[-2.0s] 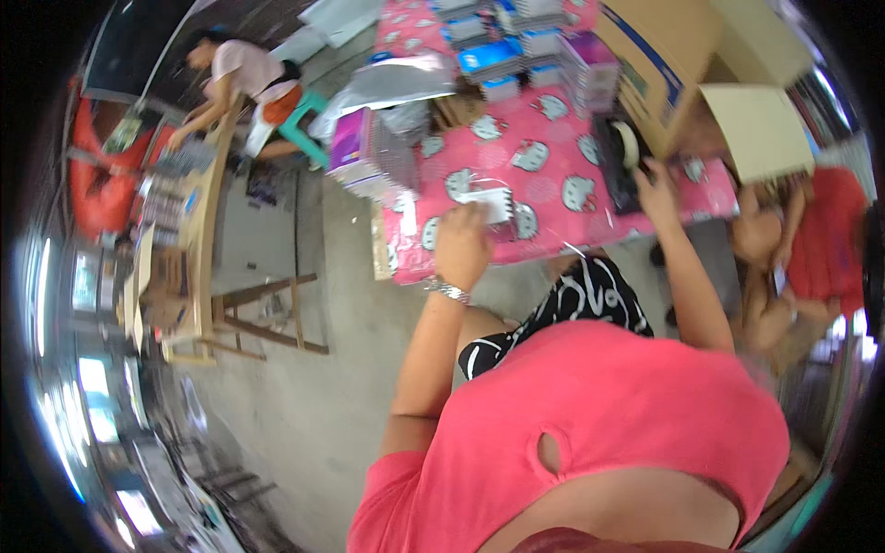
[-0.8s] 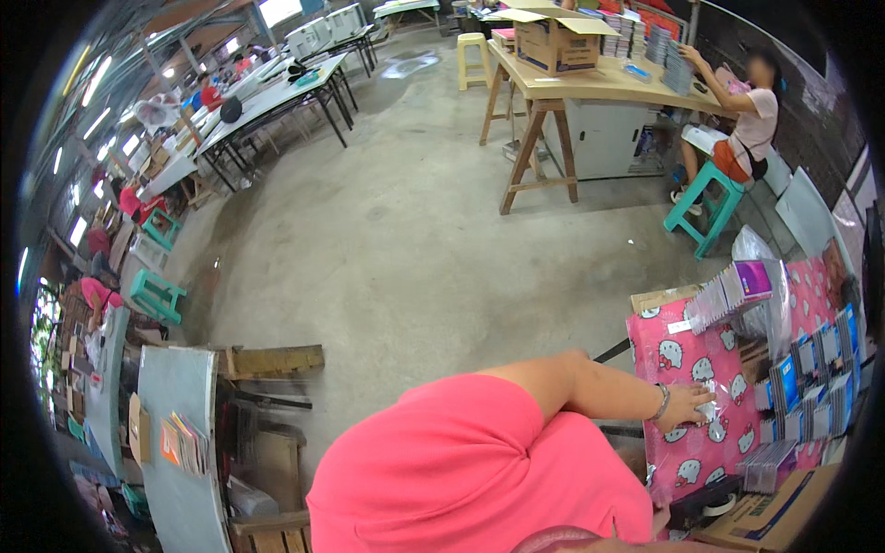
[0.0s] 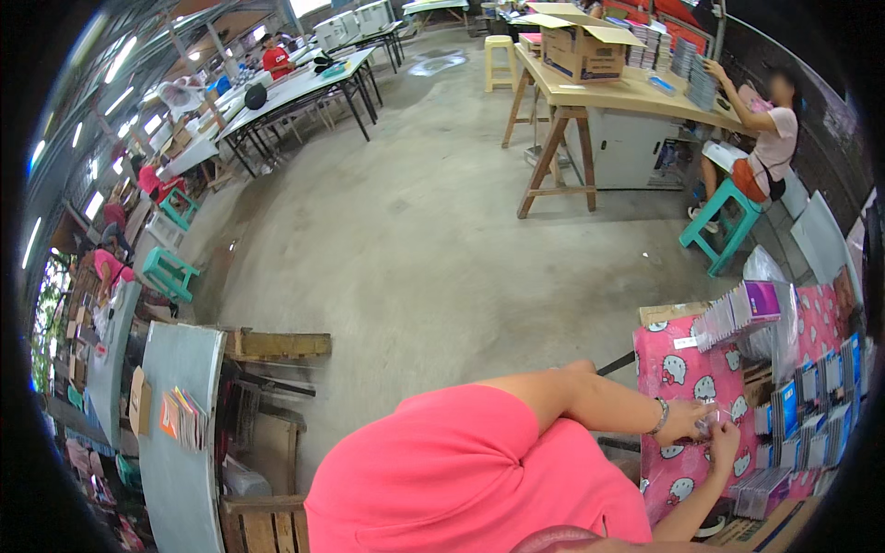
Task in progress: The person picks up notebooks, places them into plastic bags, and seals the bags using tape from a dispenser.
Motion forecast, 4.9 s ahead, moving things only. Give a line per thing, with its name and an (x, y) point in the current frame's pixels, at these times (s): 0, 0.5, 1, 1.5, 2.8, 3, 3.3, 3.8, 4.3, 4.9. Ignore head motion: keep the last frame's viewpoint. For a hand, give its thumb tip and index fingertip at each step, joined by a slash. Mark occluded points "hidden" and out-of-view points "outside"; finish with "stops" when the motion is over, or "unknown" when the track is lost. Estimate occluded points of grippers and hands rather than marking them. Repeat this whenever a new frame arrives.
plastic-wrapped purple notebook bundle: (701, 427) (703, 429) (696, 436) (691, 433) (685, 426) stops
left hand: (667, 447)/(692, 442) (670, 444)/(698, 436) (680, 431)/(709, 420) (698, 446)/(706, 441) (681, 422)/(721, 410) (682, 424)/(703, 416) (684, 424)/(694, 416) (691, 421)/(695, 412) (694, 419)/(708, 407) (691, 419)/(700, 411)
right hand: (714, 421)/(713, 431) (707, 433)/(711, 437) (687, 449)/(699, 445) (719, 433)/(731, 422) (708, 430)/(712, 423) (692, 432)/(711, 419) (692, 432)/(708, 421) (704, 427)/(719, 414) stops

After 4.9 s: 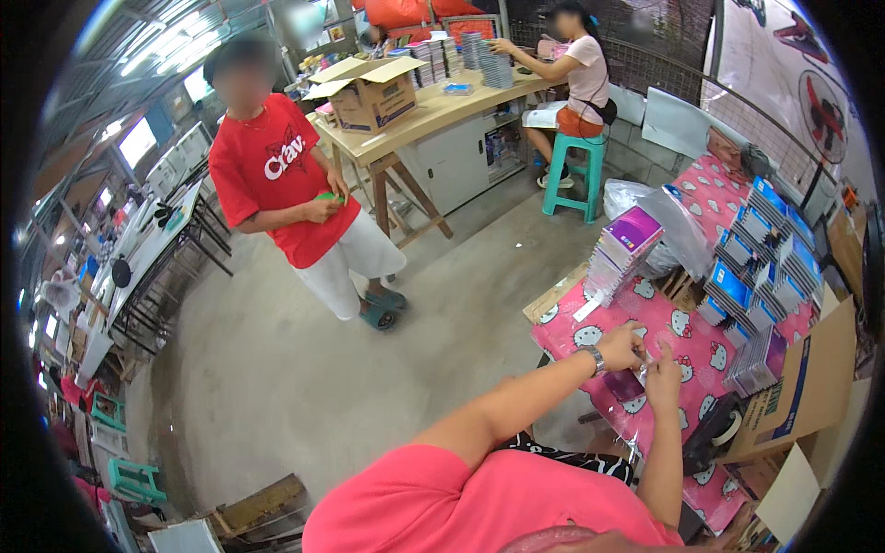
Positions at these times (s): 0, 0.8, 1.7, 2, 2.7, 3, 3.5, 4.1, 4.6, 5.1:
plastic-wrapped purple notebook bundle: (632, 379) (628, 377) (629, 372) (627, 367) (635, 370) (633, 369) (631, 370) (631, 372) (635, 352) (638, 376)
left hand: (637, 368)/(642, 356) (626, 360)/(638, 348) (625, 364)/(638, 350) (625, 360)/(638, 349) (634, 362)/(645, 350) (631, 361)/(642, 349) (628, 361)/(640, 349) (595, 347)/(594, 338) (620, 376)/(622, 348) (640, 343)/(644, 337)
right hand: (656, 363)/(663, 339) (567, 218)/(557, 172) (640, 357)/(646, 359) (684, 369)/(685, 370) (703, 463)/(702, 463) (666, 470)/(667, 471) (639, 356)/(653, 357) (626, 351)/(644, 328) (636, 387)/(667, 351) (668, 364)/(672, 355)

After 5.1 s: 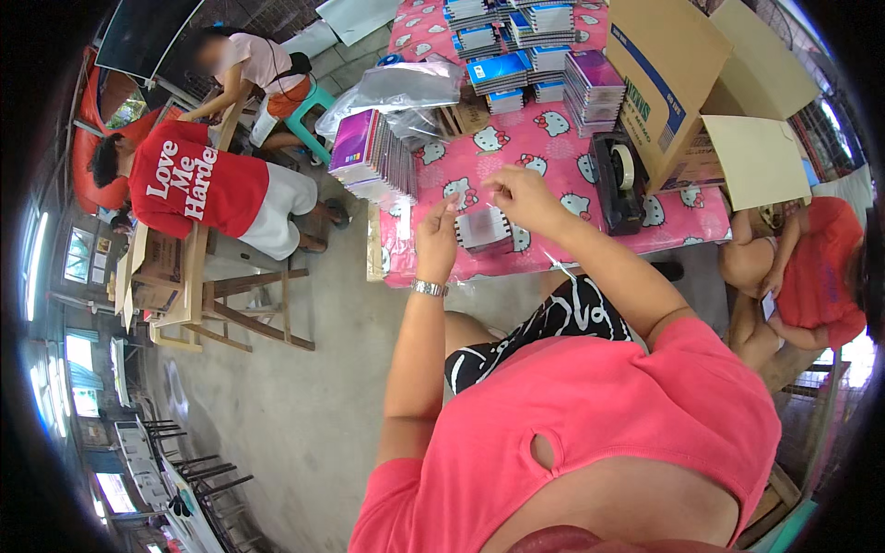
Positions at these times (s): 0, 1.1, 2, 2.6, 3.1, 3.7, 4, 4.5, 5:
left hand: (452, 208)/(454, 197) (491, 231)/(483, 237) (521, 258)/(500, 224) (515, 260)/(500, 225) (471, 242)/(468, 225) (469, 213)/(473, 208) (474, 243)/(468, 222) (470, 240)/(461, 235) (471, 229)/(463, 227)
right hand: (493, 194)/(488, 183) (573, 203)/(570, 176) (600, 238)/(600, 239) (485, 223)/(501, 207) (473, 242)/(470, 227) (482, 199)/(480, 184) (491, 253)/(470, 193) (481, 232)/(469, 191) (639, 188)/(644, 182)

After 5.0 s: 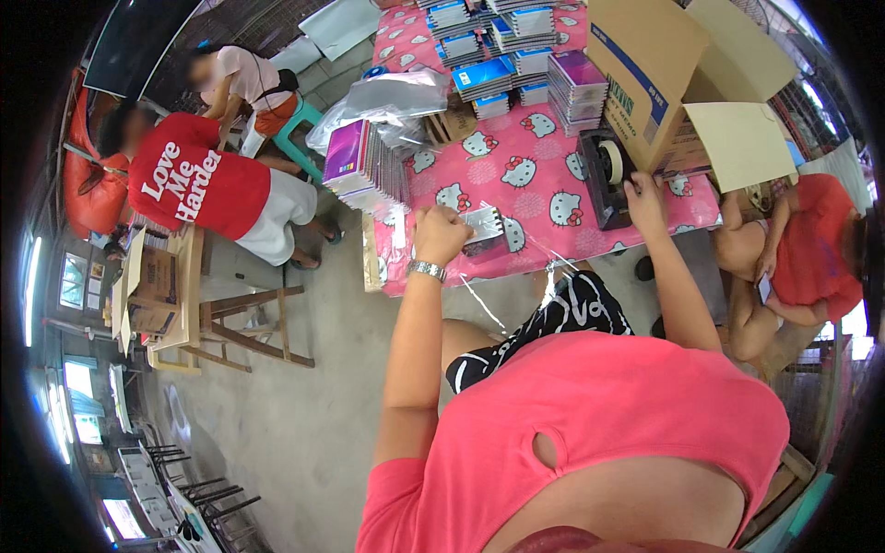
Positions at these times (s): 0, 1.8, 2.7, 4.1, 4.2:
plastic-wrapped purple notebook bundle: (480, 229) (477, 228) (478, 230) (335, 139) (328, 148)
left hand: (468, 231)/(460, 229) (461, 229)/(458, 217) (462, 236)/(452, 217) (495, 267)/(470, 244) (492, 268)/(468, 246)
right hand: (629, 182)/(634, 176) (453, 216)/(462, 207) (474, 207)/(474, 206) (343, 113)/(368, 115) (387, 133)/(398, 131)

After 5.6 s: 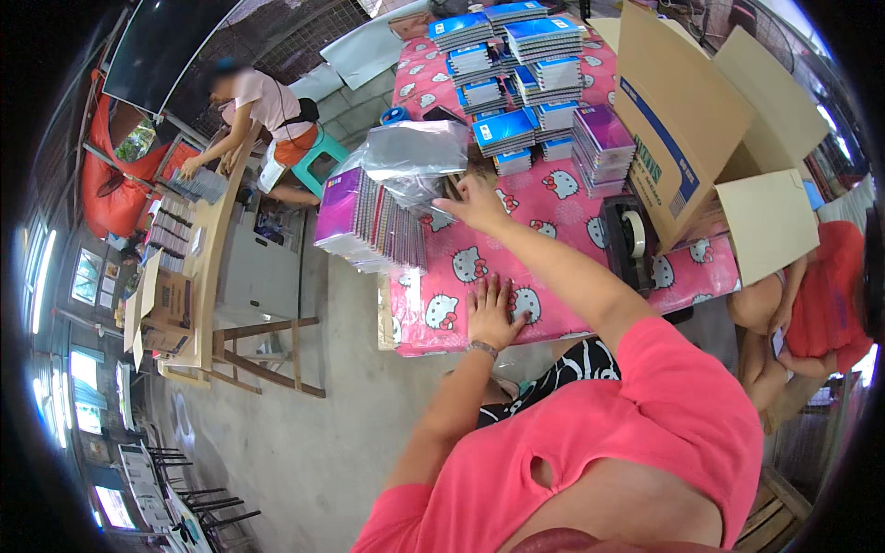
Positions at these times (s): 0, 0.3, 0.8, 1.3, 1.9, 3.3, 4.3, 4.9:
pile of clear plastic bags: (416, 151) (406, 148) (411, 151) (348, 99) (416, 146) stops
stack of blue spiral notebooks: (506, 131) (506, 131) (506, 131) (506, 131) (506, 131) (520, 122) (512, 151) (552, 288)
right hand: (442, 203)/(461, 193) (430, 156)/(427, 141) (434, 136)/(444, 129) (390, 100)/(389, 99) (448, 102)/(460, 103) (517, 137)/(519, 132) (522, 140)/(537, 139) (564, 300)/(560, 258)

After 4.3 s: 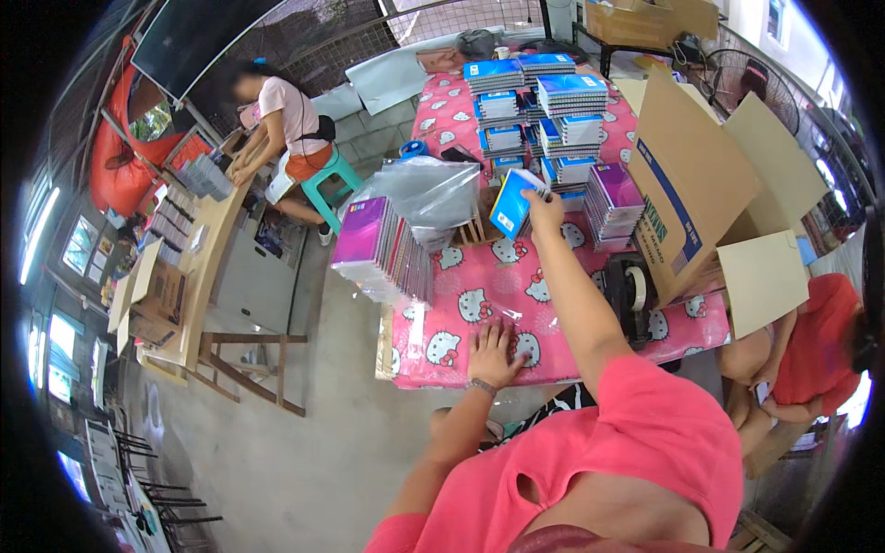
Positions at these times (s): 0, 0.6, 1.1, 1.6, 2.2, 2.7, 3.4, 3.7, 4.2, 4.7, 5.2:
stack of blue spiral notebooks: (517, 203) (548, 339) (540, 339) (531, 347) (545, 334) (528, 320) stops
single clear plastic wrapper: hidden hidden hidden hidden (512, 354) (512, 354) (512, 354) (512, 354) (517, 342) (527, 332) (532, 320)
left hand: (527, 354)/(509, 321) (521, 365)/(502, 315) (526, 358)/(516, 323) (528, 362)/(516, 328) (523, 384)/(507, 354) (517, 397)/(520, 374) (509, 392)/(511, 380) (507, 392)/(507, 385) (487, 337)/(483, 333) (544, 369)/(542, 338) (547, 371)/(544, 336)
right hand: (527, 193)/(540, 193) (557, 349)/(556, 309) (540, 357)/(549, 314) (543, 370)/(547, 305) (563, 335)/(564, 306) (548, 310)/(548, 316) (546, 318)/(554, 325) (549, 325)/(568, 332) (546, 335)/(550, 322) (547, 329)/(548, 319) (552, 283)/(557, 288)

